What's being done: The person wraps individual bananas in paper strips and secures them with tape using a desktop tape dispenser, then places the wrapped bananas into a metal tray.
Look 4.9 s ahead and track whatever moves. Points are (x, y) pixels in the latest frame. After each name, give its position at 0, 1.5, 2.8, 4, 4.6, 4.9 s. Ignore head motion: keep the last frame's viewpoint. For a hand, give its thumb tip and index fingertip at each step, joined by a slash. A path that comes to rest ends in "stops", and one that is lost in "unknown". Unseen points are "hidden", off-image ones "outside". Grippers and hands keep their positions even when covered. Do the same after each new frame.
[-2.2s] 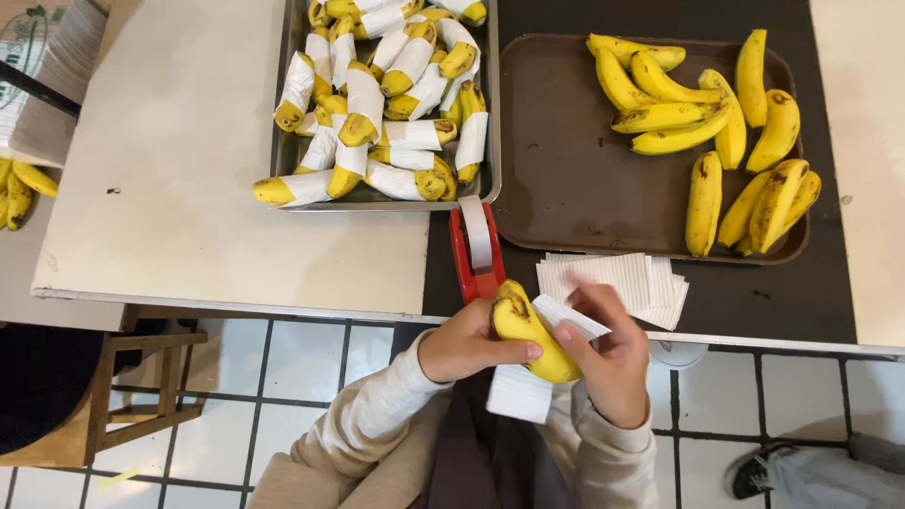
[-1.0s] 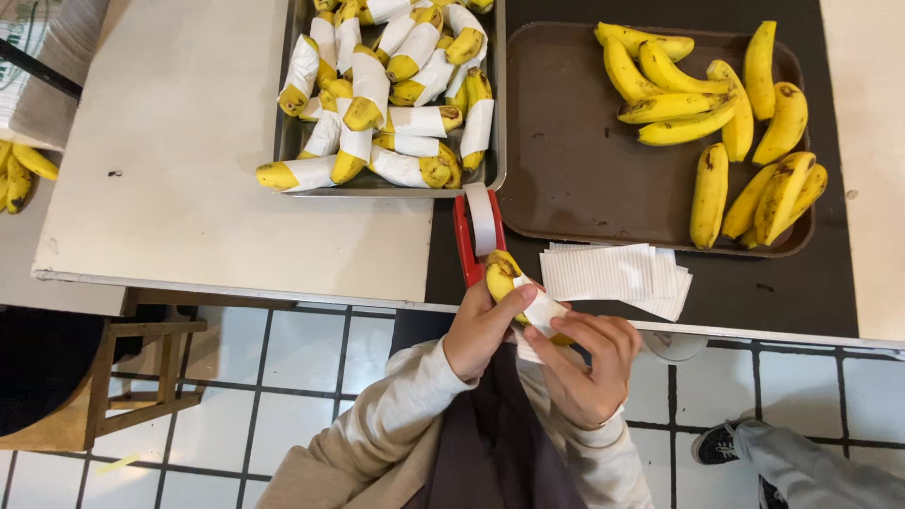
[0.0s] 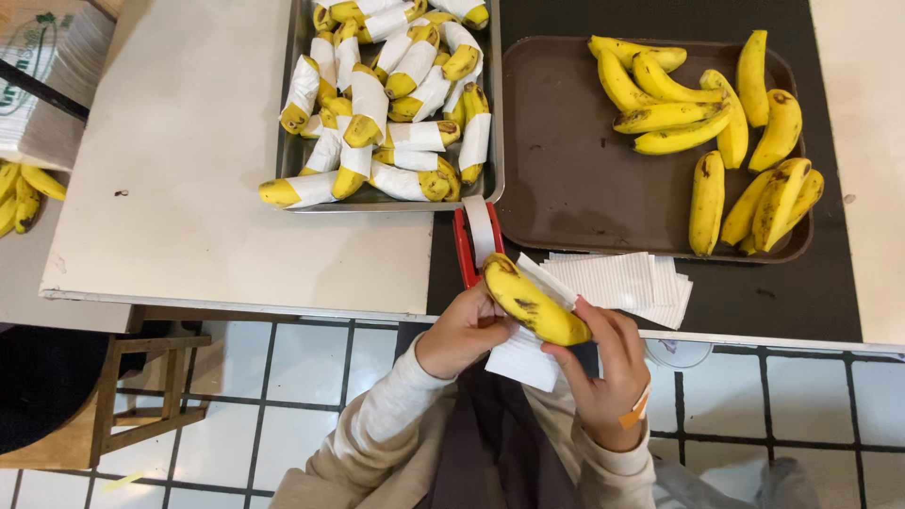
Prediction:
yellow banana: (534, 304) (512, 310) (527, 289) (496, 291) (401, 284) (424, 309)
white paper strip: (529, 339) (525, 341) (527, 289) (491, 290) (401, 284) (425, 310)
left hand: (519, 324)/(528, 293) (526, 325)/(535, 296) (530, 300)/(528, 270) (507, 301)/(488, 270) (406, 283)/(399, 262) (434, 307)/(426, 288)
right hand: (547, 344)/(582, 304) (541, 323)/(528, 320) (546, 321)/(535, 313) (516, 296)/(529, 297) (526, 299)/(532, 285) (504, 292)/(499, 284)

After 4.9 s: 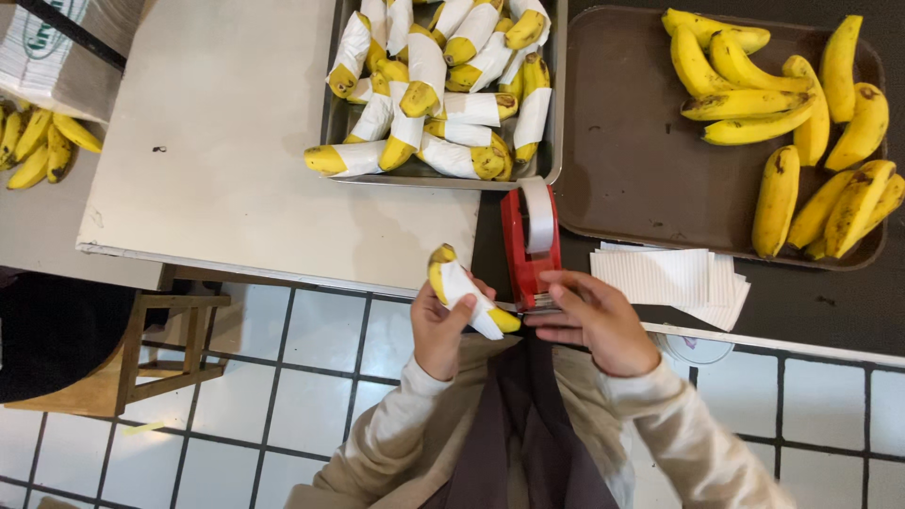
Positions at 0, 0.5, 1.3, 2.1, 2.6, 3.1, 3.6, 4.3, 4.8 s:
yellow banana: (467, 296) (504, 315) (486, 302) (517, 305) (526, 308) (535, 307) (537, 309) (527, 304) (520, 307)
white paper strip: (468, 297) (504, 317) (486, 303) (517, 307) (526, 309) (536, 309) (539, 311) (526, 298) (521, 308)
left hand: (478, 294)/(470, 274) (511, 315)/(502, 298) (493, 303)/(489, 281) (525, 312)/(523, 294) (538, 320)/(529, 296) (541, 323)/(538, 297) (545, 327)/(548, 296) (544, 314)/(541, 282) (526, 309)/(520, 282)
right hand: (554, 285)/(545, 275) (559, 302)/(562, 314) (545, 313)/(550, 322) (543, 355)/(584, 304) (549, 330)/(604, 282) (552, 321)/(598, 277) (559, 324)/(603, 291) (534, 314)/(534, 309) (489, 353)/(526, 282)

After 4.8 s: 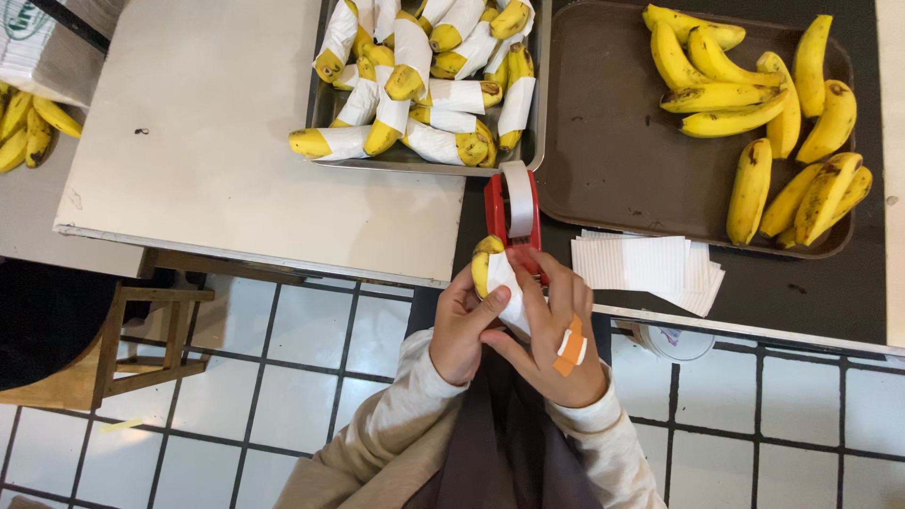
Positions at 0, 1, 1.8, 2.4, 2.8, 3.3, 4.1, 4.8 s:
yellow banana: (505, 287) outside outside stops
white paper strip: (506, 287) outside outside stops
white paper strip: hidden hidden (637, 265) (639, 262) (649, 263) (656, 266) (664, 250) (575, 376)
left hand: (511, 289)/(506, 264) (469, 235)/(456, 204) (474, 243)/(459, 209) (473, 236)/(458, 208) (470, 235)/(456, 208) (469, 235)/(456, 209) (469, 238)/(456, 213) (573, 378)/(597, 335)
right hand: (474, 329)/(511, 261) (434, 4)/outside (648, 274)/(705, 270) (672, 256)/(678, 265) (689, 257)/(687, 265) (709, 283)/(708, 280) (696, 277)/(694, 275) (617, 360)/(611, 364)

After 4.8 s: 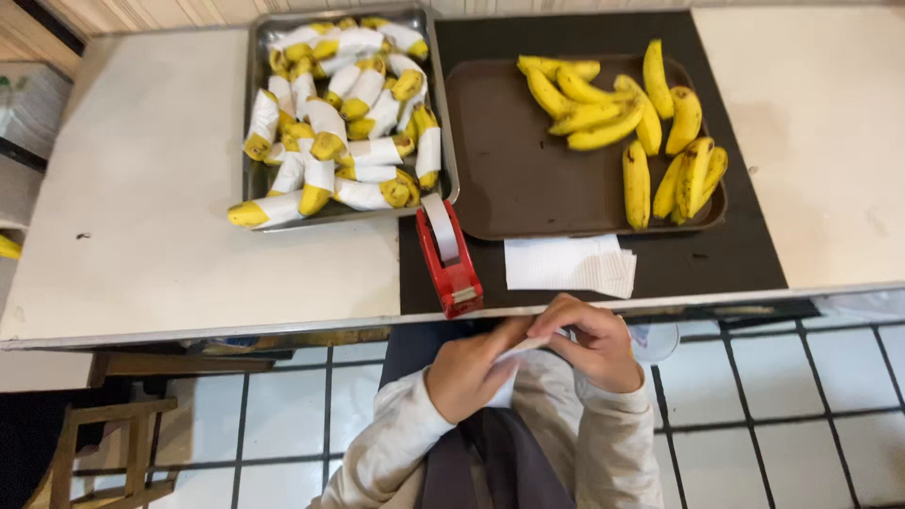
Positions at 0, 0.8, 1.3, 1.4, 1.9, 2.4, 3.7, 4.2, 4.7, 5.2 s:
yellow banana: (636, 184) (555, 262) (500, 354) (499, 354) (499, 374) (499, 380) (463, 341) (469, 348) (456, 336) (426, 327)
white paper strip: (515, 356) (500, 351) (501, 364) (500, 365) (494, 395) (486, 406) (468, 339) (471, 348) (464, 340) (426, 324)
left hand: (520, 364)/(529, 319) (498, 363)/(515, 331) (487, 377)/(506, 344) (490, 380)/(506, 343) (502, 375)/(512, 359) (499, 375)/(518, 348) (468, 332)/(465, 324) (475, 342)/(463, 335) (458, 332)/(457, 319) (442, 326)/(426, 308)
right hand: (542, 330)/(537, 334) (561, 293)/(574, 252) (500, 375)/(509, 339) (501, 374)/(508, 340) (513, 349)/(516, 327) (513, 355)/(509, 347) (478, 365)/(478, 365) (484, 346)/(494, 345) (486, 349)/(478, 336) (477, 329)/(467, 326)

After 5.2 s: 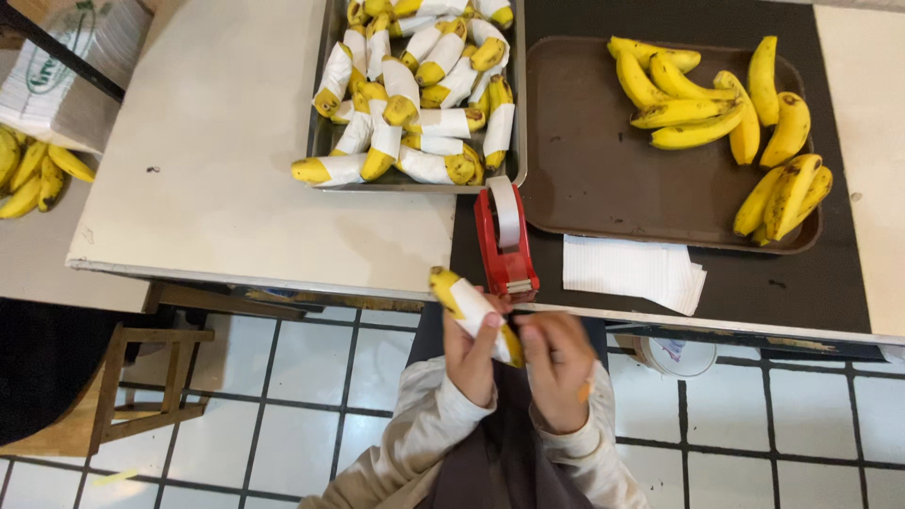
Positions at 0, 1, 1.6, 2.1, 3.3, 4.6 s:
yellow banana: (475, 315) (463, 309) (459, 311) (479, 330) (486, 338) (474, 80)
white paper strip: (475, 311) (463, 308) (456, 308) (484, 331) (492, 342) (477, 84)
left hand: (492, 317)/(477, 295) (478, 308)/(465, 286) (469, 308)/(460, 287) (498, 351)/(497, 320) (512, 377)/(501, 329) (457, 238)/(428, 214)
right hand: (531, 328)/(519, 321) (518, 302)/(514, 309) (537, 322)/(540, 313) (523, 363)/(568, 301) (505, 356)/(545, 295) (481, 89)/(484, 83)

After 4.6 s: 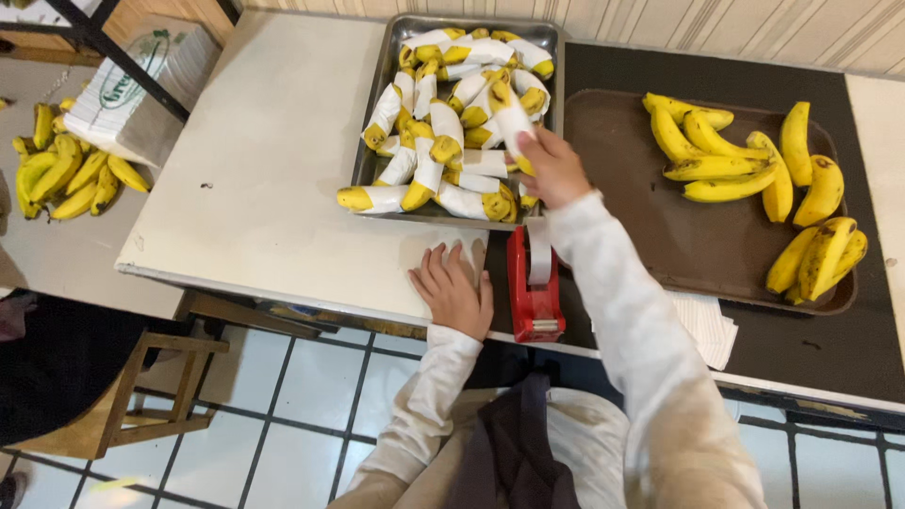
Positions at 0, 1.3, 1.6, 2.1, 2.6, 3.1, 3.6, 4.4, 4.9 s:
yellow banana: (513, 124) (465, 89) stops
white paper strip: (515, 127) (464, 82) stops
left hand: (486, 271)/(460, 246) (481, 283)/(487, 283) (486, 285)/(491, 286) (486, 285)/(491, 285) (486, 284)/(492, 283) (489, 287)/(494, 285) (486, 283)/(491, 281) (488, 285)/(492, 280) (489, 281)/(495, 275)
right hand: (520, 133)/(522, 127) (679, 306)/(694, 310) (677, 310)/(688, 317) (680, 312)/(686, 320) (682, 312)/(689, 320) (677, 309)/(687, 319) (679, 313)/(689, 322) (680, 314)/(690, 323) (691, 318)/(694, 323)

